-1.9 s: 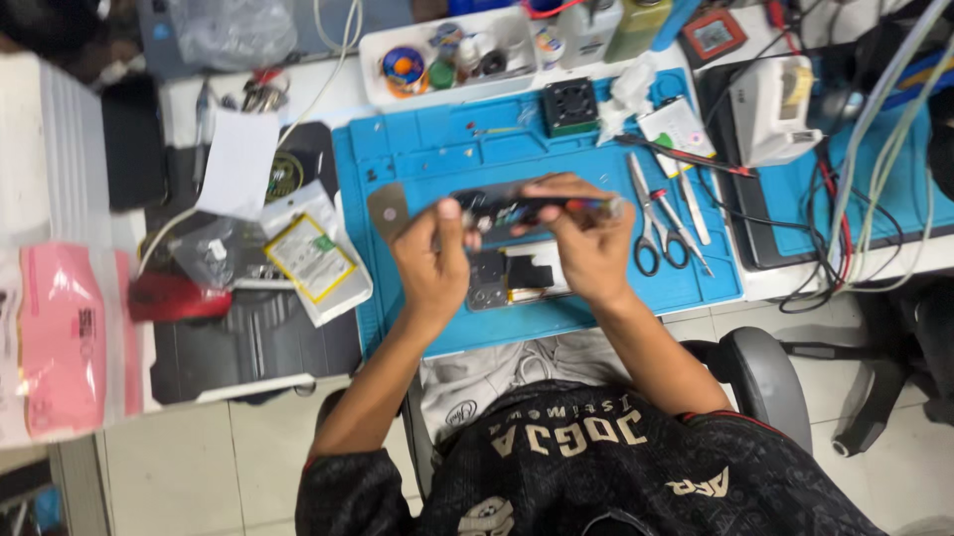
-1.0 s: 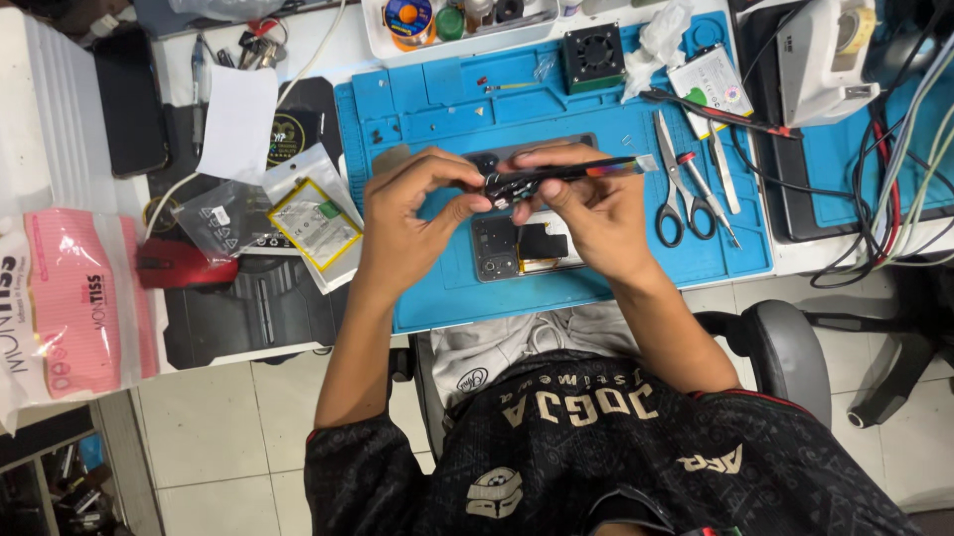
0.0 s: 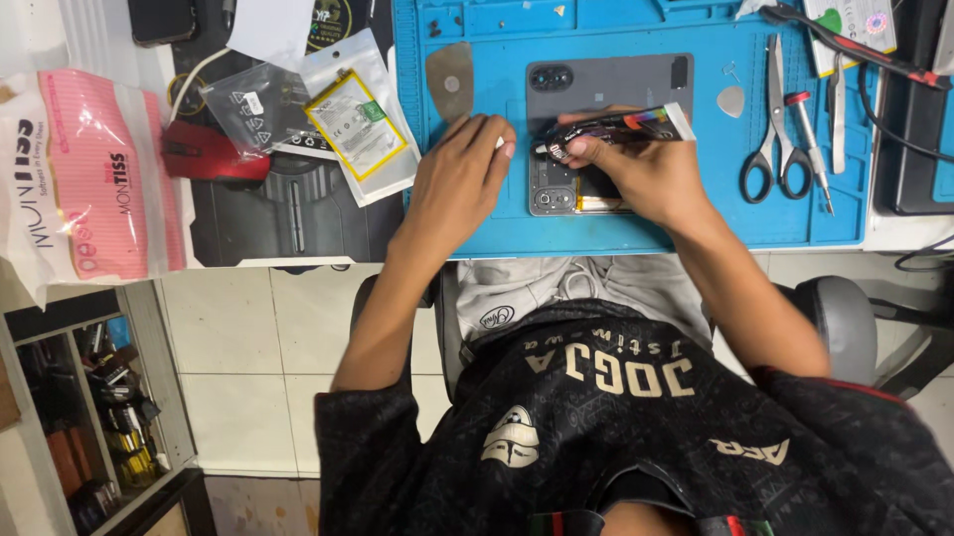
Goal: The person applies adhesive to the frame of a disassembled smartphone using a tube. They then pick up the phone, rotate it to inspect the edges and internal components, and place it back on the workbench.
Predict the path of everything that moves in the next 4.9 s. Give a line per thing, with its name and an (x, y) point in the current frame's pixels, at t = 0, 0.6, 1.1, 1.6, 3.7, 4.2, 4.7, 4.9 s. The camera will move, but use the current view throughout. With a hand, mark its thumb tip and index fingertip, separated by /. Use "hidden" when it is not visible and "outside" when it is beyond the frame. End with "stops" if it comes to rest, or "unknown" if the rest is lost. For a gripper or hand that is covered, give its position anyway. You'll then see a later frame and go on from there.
black adhesive tube: (614, 128) (617, 105) (615, 120) (615, 113) (632, 80) (651, 70) (621, 94) (602, 101)
small white tube cap: (499, 141) (499, 159) (499, 173) stops
left hand: (512, 140)/(505, 139) (520, 162)/(513, 137) (550, 227)/(523, 143) (548, 232)/(526, 140) (631, 13)/(613, 35) (619, 7)/outside (618, 32)/(612, 36) (617, 32)/(606, 43)
right hand: (575, 140)/(573, 117) (570, 122)/(573, 109) (573, 132)/(575, 129) (575, 126)/(572, 114) (677, 10)/outside outside/(697, 12) unknown

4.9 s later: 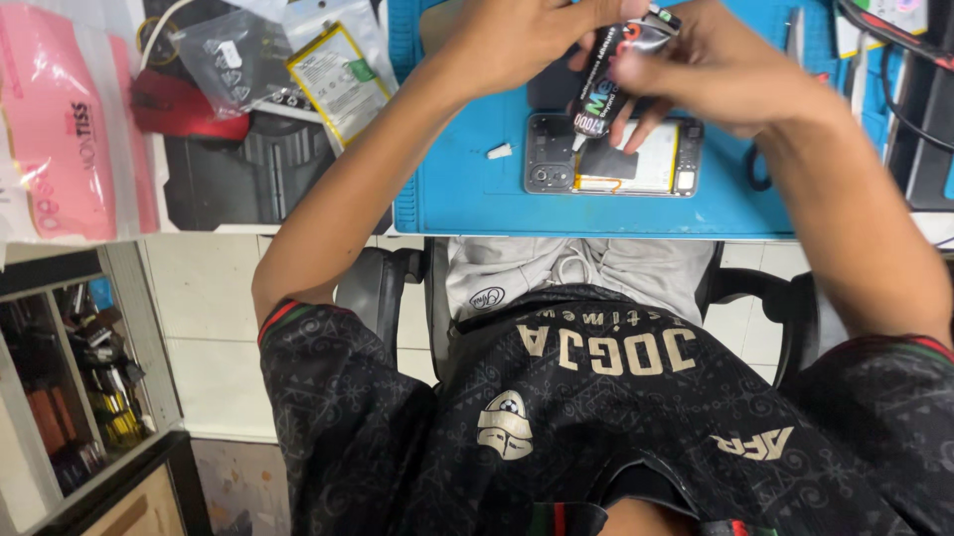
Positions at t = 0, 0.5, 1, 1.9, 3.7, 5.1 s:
black adhesive tube: (614, 77) (589, 77) (589, 82) (584, 94) (598, 70) (593, 71)
left hand: (635, 1)/(621, 14) (619, 36)/(623, 23) (616, 45)/(632, 29) (601, 62)/(617, 41) (625, 17)/(613, 13) (611, 25)/(593, 17)
right hand: (618, 62)/(596, 50) (567, 87)/(574, 76) (569, 89)/(575, 79) (564, 107)/(570, 102) (646, 29)/(595, 37) (595, 68)/(598, 46)

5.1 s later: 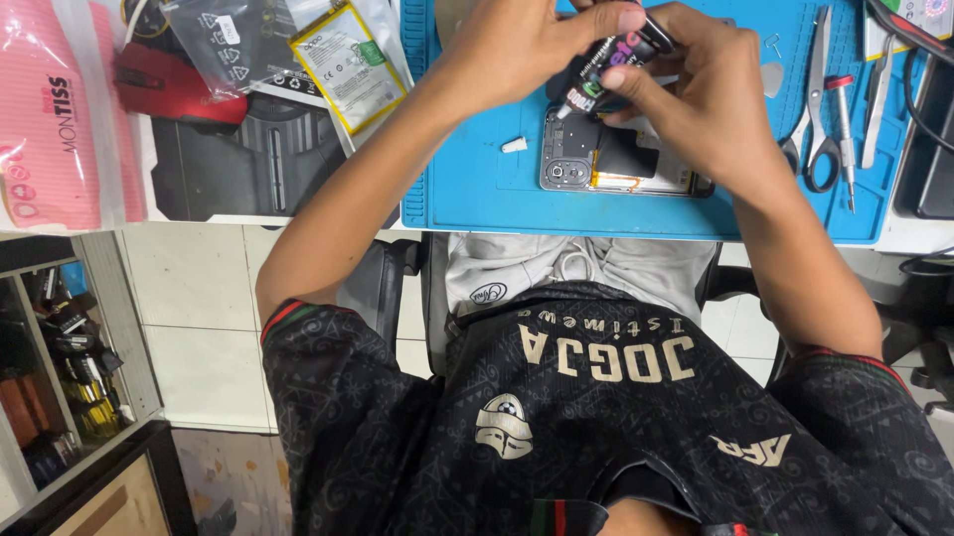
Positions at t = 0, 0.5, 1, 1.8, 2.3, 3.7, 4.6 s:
black adhesive tube: (611, 65) (603, 65) (604, 65) (608, 75) (620, 76) (632, 95) (633, 105)
right hand: (615, 63)/(618, 39) (603, 71)/(603, 38) (606, 69)/(609, 40) (604, 76)/(617, 66) (619, 81)/(629, 72) (658, 82)/(655, 88) (657, 95)/(649, 76)

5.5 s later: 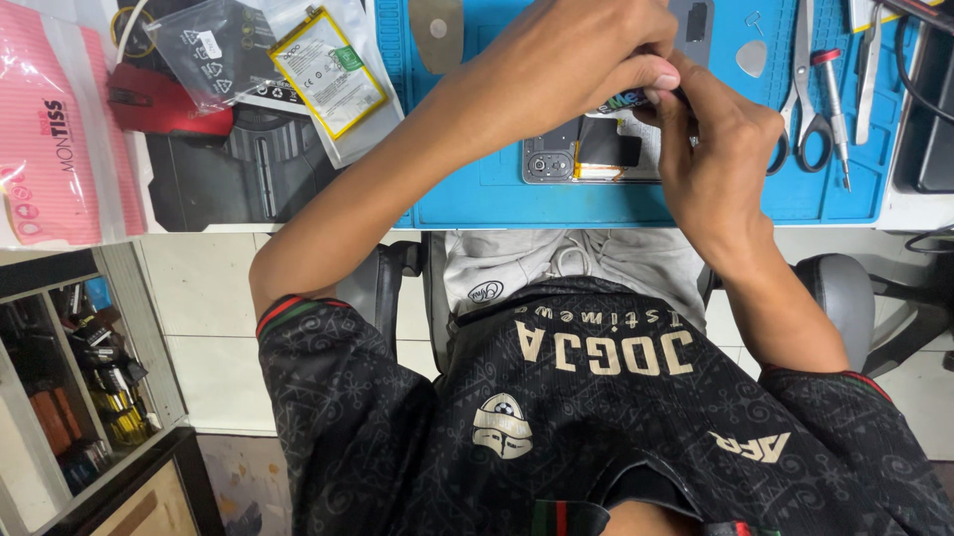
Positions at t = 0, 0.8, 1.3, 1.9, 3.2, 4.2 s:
black adhesive tube: (637, 98) (654, 99) (663, 97) (682, 99) (726, 106) (760, 110)
left hand: (677, 76)/(646, 64) (693, 81)/(666, 65) (703, 79)/(672, 62) (721, 81)/(693, 62) (765, 90)/(742, 73) (804, 93)/(797, 81)
right hand: (670, 88)/(661, 59) (690, 88)/(682, 54) (695, 84)/(689, 51) (716, 86)/(717, 48) (764, 94)/(764, 60) (802, 95)/(812, 62)

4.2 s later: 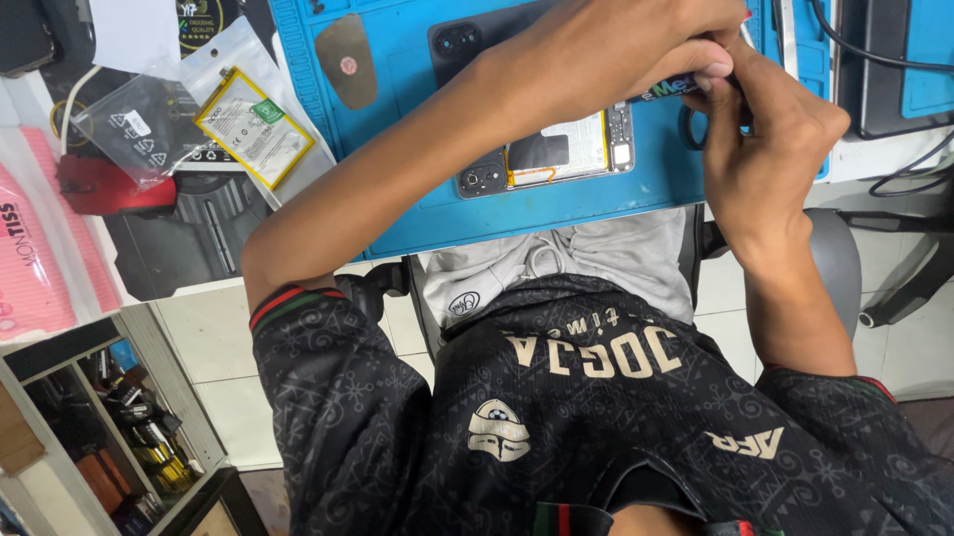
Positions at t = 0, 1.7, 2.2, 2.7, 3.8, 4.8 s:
black adhesive tube: (686, 85) (680, 52) (581, 82) (534, 127) (524, 134) (524, 143)
right hand: (721, 63)/(721, 30) (708, 27)/(695, 19) (595, 80)/(570, 59) (533, 124)/(528, 105) (529, 137)/(514, 115) (529, 145)/(515, 122)

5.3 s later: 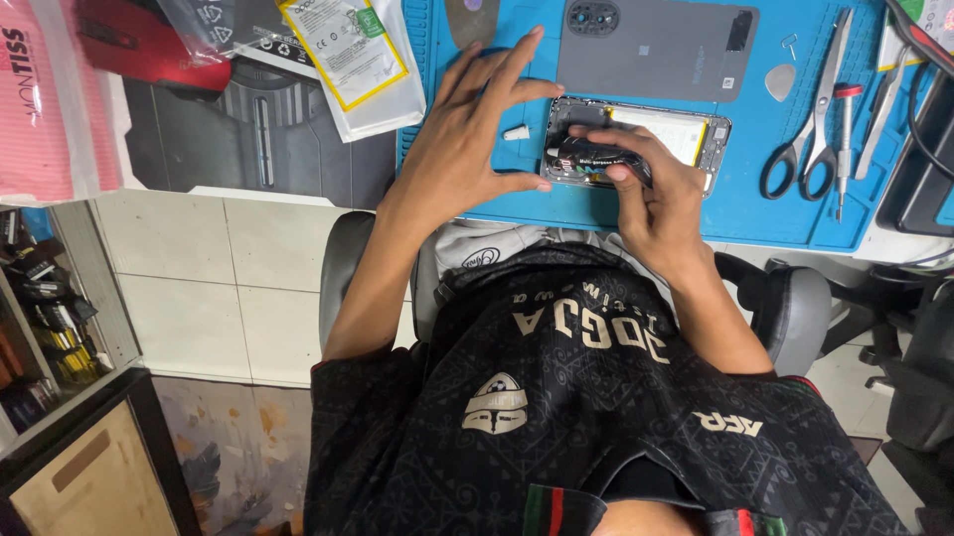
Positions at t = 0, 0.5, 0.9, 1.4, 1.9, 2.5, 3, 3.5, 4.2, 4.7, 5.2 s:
black adhesive tube: (599, 155) (600, 162) (597, 169) (598, 173) (606, 175) (620, 175) (639, 177) (653, 178) (663, 180) (674, 182) (687, 186)
left hand: (545, 195)/(531, 34) (544, 192)/(528, 31) (548, 191)/(527, 21) (551, 201)/(524, 14) (546, 198)/(520, 23) (545, 201)/(524, 23) (544, 201)/(525, 30) stops
right hand: (606, 157)/(595, 132) (606, 159)/(595, 137) (607, 164)/(592, 142) (603, 173)/(591, 150) (607, 172)/(594, 149) (622, 174)/(608, 150) (645, 174)/(630, 151) (659, 178)/(643, 155) (666, 180)/(652, 158) (678, 176)/(665, 159) (694, 178)/(680, 161)

